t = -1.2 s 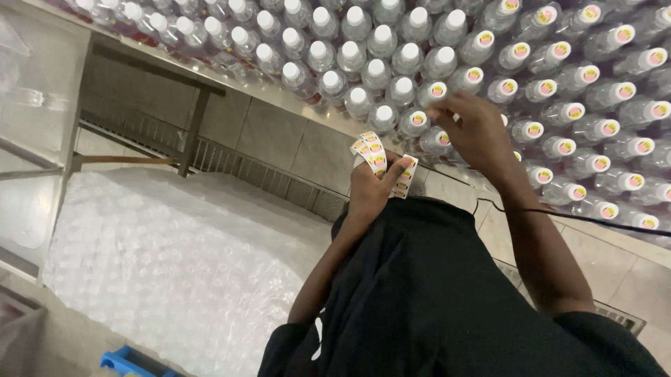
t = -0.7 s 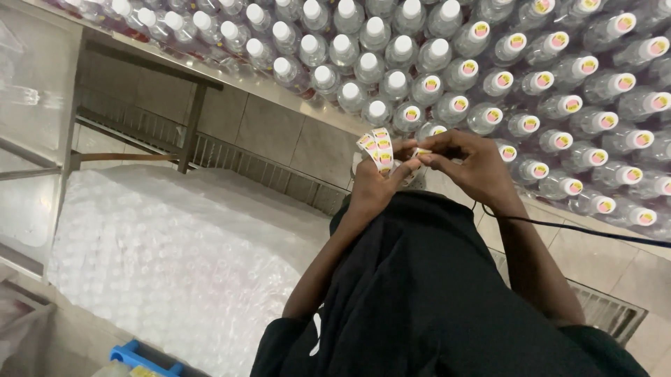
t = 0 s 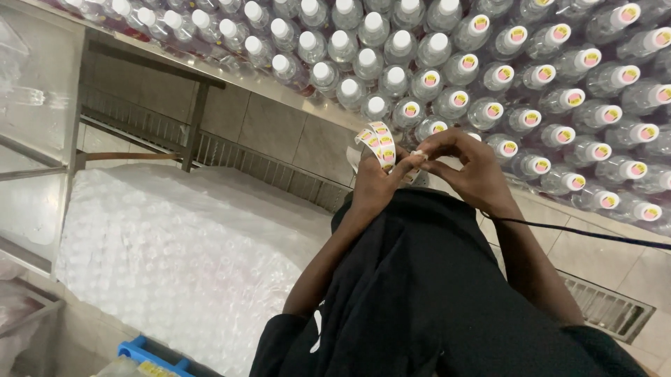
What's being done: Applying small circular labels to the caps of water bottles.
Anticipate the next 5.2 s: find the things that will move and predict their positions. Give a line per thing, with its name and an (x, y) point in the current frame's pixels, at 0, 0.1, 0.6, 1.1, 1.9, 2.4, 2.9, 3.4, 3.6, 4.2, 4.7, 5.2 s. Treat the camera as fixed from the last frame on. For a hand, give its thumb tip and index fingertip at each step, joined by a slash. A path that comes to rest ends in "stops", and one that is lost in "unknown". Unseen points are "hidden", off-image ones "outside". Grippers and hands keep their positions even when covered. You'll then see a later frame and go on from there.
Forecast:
bunch of sticker label strips: (381, 145) (380, 143) (379, 147) (385, 146) (381, 144) (371, 143) (345, 151) (336, 151) (331, 150) (295, 141) (290, 145) (300, 132)
small round pink-yellow label: hidden hidden hidden hidden (423, 160) (420, 152) (441, 27) (438, 42) stops
small round pink-yellow label: hidden hidden hidden (426, 156) (426, 147) (425, 136) (445, 1) (444, 4) (447, 4) hidden hidden hidden
left hand: (418, 152)/(411, 157) (422, 154)/(413, 150) (426, 152)/(409, 162) (427, 156)/(417, 146) (432, 160)/(413, 151) (413, 159)/(398, 156) (386, 162)/(379, 164) (375, 158)/(366, 164) (369, 157)/(361, 161) (331, 151)/(326, 155) (323, 154)/(320, 159) (334, 138)/(329, 144)
right hand: (420, 163)/(423, 146) (422, 161)/(425, 141) (425, 158)/(430, 132) (428, 156)/(434, 116) (425, 158)/(432, 119) (418, 151)/(427, 111) (444, 34)/(441, 7) (439, 35)/(440, 6) (440, 20)/outside outside outside outside

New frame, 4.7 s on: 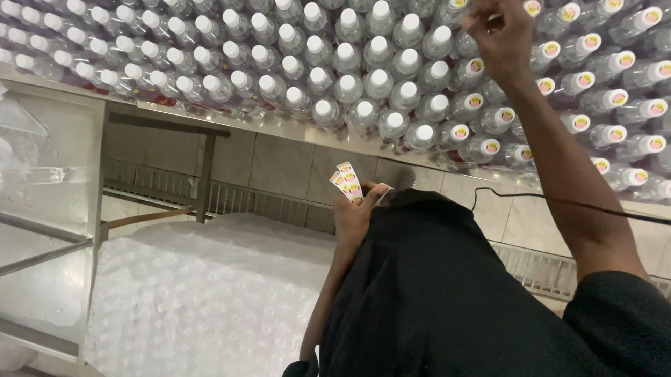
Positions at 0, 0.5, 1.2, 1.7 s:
bunch of sticker label strips: (348, 182) (357, 168) (362, 169) (346, 162)
left hand: (384, 186)/(379, 191) (393, 169)/(387, 175) (398, 165)/(393, 173) (382, 160)/(374, 167)
right hand: (465, 17)/(474, 7) (445, 28)/(451, 3) (443, 27)/outside (446, 69)/(452, 67)

